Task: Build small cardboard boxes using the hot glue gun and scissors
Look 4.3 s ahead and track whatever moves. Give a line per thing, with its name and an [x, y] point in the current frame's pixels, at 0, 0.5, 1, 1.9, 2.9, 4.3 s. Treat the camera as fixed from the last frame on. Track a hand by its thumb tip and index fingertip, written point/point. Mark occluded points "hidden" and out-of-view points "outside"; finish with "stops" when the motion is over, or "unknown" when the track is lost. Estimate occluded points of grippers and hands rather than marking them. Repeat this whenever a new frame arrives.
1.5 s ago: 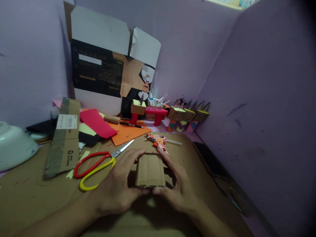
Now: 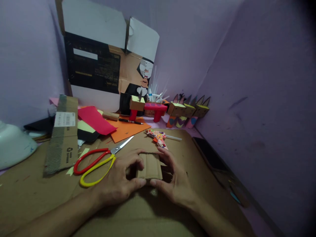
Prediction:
small brown cardboard box: [149, 167] [150, 162] [146, 164] [149, 171] [150, 158] [138, 150]
floral patterned hot glue gun: [157, 137] [157, 137] [157, 137] [157, 137] [157, 137] [184, 152]
left hand: [144, 179]/[141, 172] [139, 160]/[141, 149] [149, 176]/[150, 149] [149, 177]/[154, 154] [148, 172]/[146, 142] [137, 159]/[132, 134]
right hand: [150, 182]/[157, 149] [152, 179]/[156, 142] [149, 180]/[150, 149] [153, 171]/[150, 152] [147, 169]/[153, 145] [186, 177]/[170, 166]

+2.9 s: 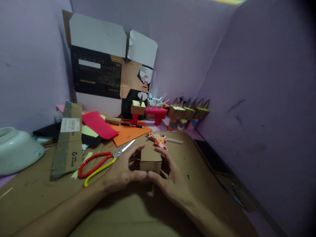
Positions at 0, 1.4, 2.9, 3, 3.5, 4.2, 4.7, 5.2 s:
small brown cardboard box: [151, 161] [139, 153] [154, 168] [147, 161] [137, 153] [139, 155] [142, 159] [138, 162]
floral patterned hot glue gun: [159, 140] [183, 154] [189, 157] [189, 155] [169, 172] [173, 166] [176, 152] [179, 144]
left hand: [149, 174]/[147, 146] [138, 162]/[133, 138] [151, 175]/[145, 148] [148, 165]/[138, 142] [139, 158]/[127, 135] [141, 158]/[131, 137] [143, 166]/[136, 141] [137, 158]/[135, 143]
right hand: [148, 172]/[154, 148] [185, 179]/[170, 169] [168, 170]/[169, 170] [171, 168]/[170, 167] [158, 185]/[156, 188] [163, 181]/[159, 171] [168, 160]/[170, 164] [173, 154]/[170, 148]

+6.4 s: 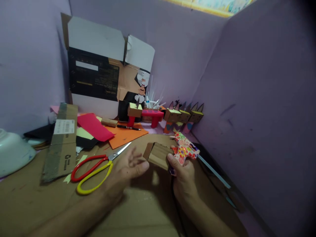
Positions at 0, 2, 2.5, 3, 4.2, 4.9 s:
small brown cardboard box: [158, 156] [143, 161] [144, 160] [143, 160] [141, 158] [143, 161]
floral patterned hot glue gun: [185, 148] hidden [168, 189] [171, 186] [176, 183] [172, 186]
left hand: [149, 158]/[137, 143] [142, 165]/[138, 143] [142, 164]/[138, 142] [142, 164]/[137, 142] [139, 163]/[135, 141] [142, 165]/[137, 142]

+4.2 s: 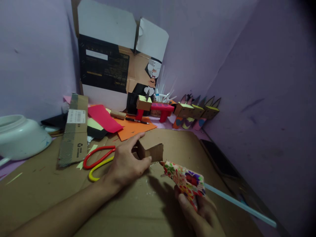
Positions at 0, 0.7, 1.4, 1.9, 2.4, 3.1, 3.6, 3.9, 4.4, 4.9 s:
small brown cardboard box: [151, 151] [153, 154] [150, 149] [152, 151] [152, 151] [154, 154] [150, 147] [149, 149] [143, 145] [156, 152]
floral patterned hot glue gun: [186, 180] [183, 183] [189, 180] [184, 181] [181, 183] [181, 184] [186, 179] [179, 145] [163, 138] [160, 138]
left hand: [149, 156]/[144, 134] [151, 158]/[147, 135] [150, 154]/[143, 133] [152, 156]/[144, 134] [153, 156]/[145, 134] [152, 158]/[147, 135] [150, 152]/[142, 132] [150, 149]/[148, 142] [141, 149]/[143, 140] [157, 166]/[154, 145]
right hand: [179, 192]/[177, 187] [177, 194]/[173, 185] [180, 191]/[178, 188] [176, 193]/[175, 186] [175, 195]/[172, 185] [174, 196]/[172, 186] [180, 190]/[176, 185] [173, 152]/[176, 160] [166, 136]/[165, 137] [152, 163]/[162, 135]

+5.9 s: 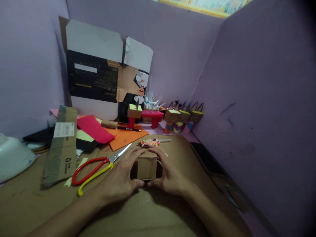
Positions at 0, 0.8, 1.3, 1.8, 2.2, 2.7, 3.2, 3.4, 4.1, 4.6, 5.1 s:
small brown cardboard box: [147, 167] [150, 177] [153, 177] [148, 176] [148, 177] stops
left hand: [143, 181]/[148, 149] [145, 191]/[152, 162] [148, 185]/[149, 152] [145, 159]/[150, 156] [145, 161]/[151, 160] [146, 160]/[152, 161] [145, 159]/[151, 161] [143, 157]/[151, 159] [144, 157]/[152, 161] stops
right hand: [147, 187]/[149, 149] [154, 191]/[151, 169] [158, 178]/[155, 160] [154, 188]/[149, 160] [152, 187]/[147, 163] [151, 187]/[147, 164] [150, 186]/[146, 164] [147, 189]/[146, 162] [146, 187]/[146, 166] [149, 188]/[146, 166] [149, 187]/[147, 166]

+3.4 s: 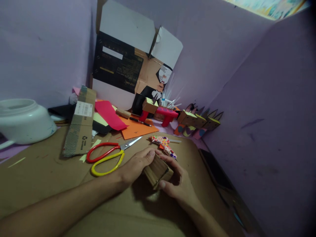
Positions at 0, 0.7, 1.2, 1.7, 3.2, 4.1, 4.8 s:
right hand: [160, 182]/[159, 157] [157, 181]/[159, 160] [159, 182]/[158, 161] [159, 181]/[159, 161] [159, 176]/[165, 158] [162, 179]/[163, 167] [161, 178]/[163, 169]

